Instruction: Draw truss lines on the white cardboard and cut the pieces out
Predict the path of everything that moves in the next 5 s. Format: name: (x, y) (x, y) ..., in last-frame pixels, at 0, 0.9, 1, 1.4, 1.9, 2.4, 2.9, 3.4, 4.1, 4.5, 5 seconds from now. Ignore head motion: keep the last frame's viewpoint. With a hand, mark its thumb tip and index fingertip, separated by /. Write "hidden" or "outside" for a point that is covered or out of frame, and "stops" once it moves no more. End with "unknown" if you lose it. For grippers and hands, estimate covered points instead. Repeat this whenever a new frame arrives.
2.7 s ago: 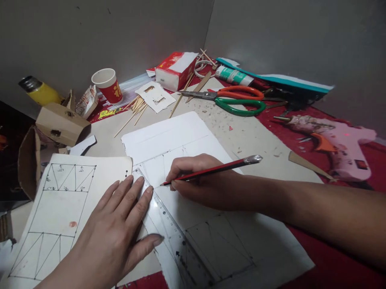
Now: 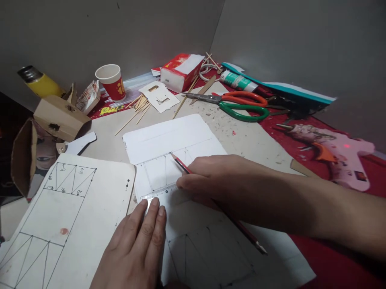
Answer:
red and black pencil: (214, 200) (226, 190) (226, 190) (227, 191) (225, 190) (224, 189) (224, 189) (233, 198) (239, 162) (226, 173) (223, 176)
clear plastic ruler: (184, 189) (194, 182) (194, 181) (194, 182) (194, 182) (195, 181) (195, 181) (195, 181) (197, 185) (199, 185) (200, 183)
left hand: (177, 270)/(165, 211) (193, 278)/(175, 213) (194, 281)/(177, 214) (191, 277)/(175, 213) (191, 277)/(173, 208) (190, 273)/(175, 208) (190, 276)/(175, 207) (196, 279)/(177, 207) (191, 272)/(177, 217) (189, 279)/(178, 210) (188, 283)/(179, 206)
right hand: (195, 186)/(201, 198) (216, 180)/(213, 190) (215, 182)/(214, 191) (215, 181)/(209, 189) (217, 179)/(213, 188) (219, 177)/(215, 188) (219, 178)/(216, 189) (198, 182)/(174, 178) (183, 179)/(173, 175) (181, 187)/(178, 192) (178, 185)/(176, 190)

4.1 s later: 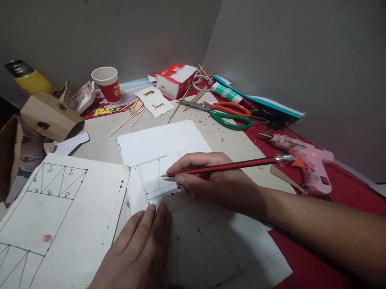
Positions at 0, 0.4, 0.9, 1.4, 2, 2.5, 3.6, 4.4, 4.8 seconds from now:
red and black pencil: (228, 166) (216, 177) (213, 179) (213, 179) (214, 180) (229, 184) (214, 227) (207, 181) (210, 181)
clear plastic ruler: (189, 189) (190, 188) (191, 187) (190, 187) (190, 187) (189, 194) (177, 201) (169, 217) (171, 214)
left hand: (183, 277)/(169, 220) (180, 284)/(171, 213) (179, 288)/(172, 209) (179, 284)/(171, 209) (184, 284)/(172, 209) (144, 253)/(167, 221) (155, 231)/(150, 180) (139, 236)/(149, 193) (145, 246)/(152, 192)
right hand: (176, 182)/(168, 178) (174, 190)/(171, 195) (171, 188)/(169, 193) (171, 189)/(169, 195) (171, 189)/(169, 195) (174, 171)/(163, 173) (190, 196)/(193, 200) (179, 163)/(174, 165) (179, 161)/(174, 163)

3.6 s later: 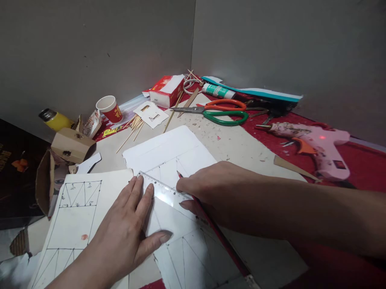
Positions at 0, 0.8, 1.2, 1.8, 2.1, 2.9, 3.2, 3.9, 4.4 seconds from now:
red and black pencil: (211, 225) (202, 183) (205, 183) (204, 184) (205, 185) (210, 176) (212, 176) (216, 168) (204, 139)
clear plastic ruler: (178, 204) (175, 219) (175, 216) (179, 213) (179, 216) (179, 218) (180, 217) (179, 216) (179, 220)
left hand: (163, 233)/(153, 187) (150, 238)/(154, 199) (154, 246)/(156, 197) (162, 255)/(158, 197) (162, 256)/(158, 199) (161, 259)/(158, 198) (160, 255)/(160, 197) (163, 254)/(159, 198) (165, 257)/(158, 200)
right hand: (187, 198)/(191, 201) (175, 169)/(171, 172) (174, 167)/(171, 169) (175, 168)/(168, 168) (176, 164)/(165, 164) (173, 164)/(164, 166) (174, 163)/(163, 163) (171, 168)/(162, 173) (170, 157)/(168, 165)

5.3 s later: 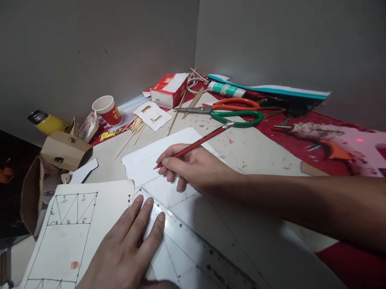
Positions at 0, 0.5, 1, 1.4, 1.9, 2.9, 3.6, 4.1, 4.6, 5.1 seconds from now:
red and black pencil: (193, 146) (196, 146) (190, 152) (171, 163) (173, 158) (173, 162) (170, 167) stops
left hand: (168, 281)/(162, 219) (170, 283)/(164, 218) (168, 271)/(163, 209) (171, 277)/(164, 210) (171, 280)/(163, 212) (175, 283)/(163, 211) (175, 283)/(163, 211) (174, 276)/(165, 212) (173, 281)/(163, 213) (173, 278)/(163, 212)
right hand: (161, 161)/(160, 166) (162, 165)/(160, 165) (161, 174)/(163, 175) (153, 181)/(152, 185) (154, 177)/(157, 181) (155, 180)/(156, 183) (153, 181)/(152, 186) stops

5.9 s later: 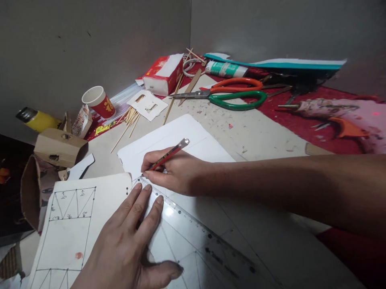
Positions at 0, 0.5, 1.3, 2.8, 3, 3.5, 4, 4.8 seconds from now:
red and black pencil: (165, 158) (165, 155) (165, 150) (163, 153) (163, 154) (170, 146) (168, 152) (165, 154)
right hand: (148, 174)/(148, 179) (150, 173)/(151, 178) (158, 180)/(157, 182) (166, 186)/(169, 189) (166, 188)/(169, 190) (163, 179)/(160, 181) (153, 175)/(151, 177) (150, 175)/(151, 177)

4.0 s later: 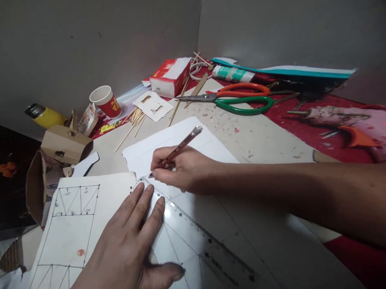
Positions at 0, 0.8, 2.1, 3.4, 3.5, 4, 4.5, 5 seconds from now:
red and black pencil: (175, 153) (171, 154) (172, 152) (167, 154) (167, 155) (178, 139) (172, 155) (172, 157)
clear plastic ruler: (191, 232) (189, 230) (190, 230) (190, 230) (190, 231) (191, 240) (195, 245) (194, 246)
left hand: (174, 264)/(162, 205) (173, 258)/(164, 203) (173, 260)/(163, 203) (170, 256)/(163, 204) (171, 256)/(162, 204) (173, 263)/(162, 212) (174, 271)/(163, 217) (175, 273)/(164, 217)
right hand: (159, 175)/(157, 177) (156, 175)/(157, 177) (166, 182)/(166, 182) (172, 188)/(174, 189) (172, 188)/(175, 189) (169, 176)/(168, 175) (172, 188)/(170, 189) (174, 191)/(174, 191)

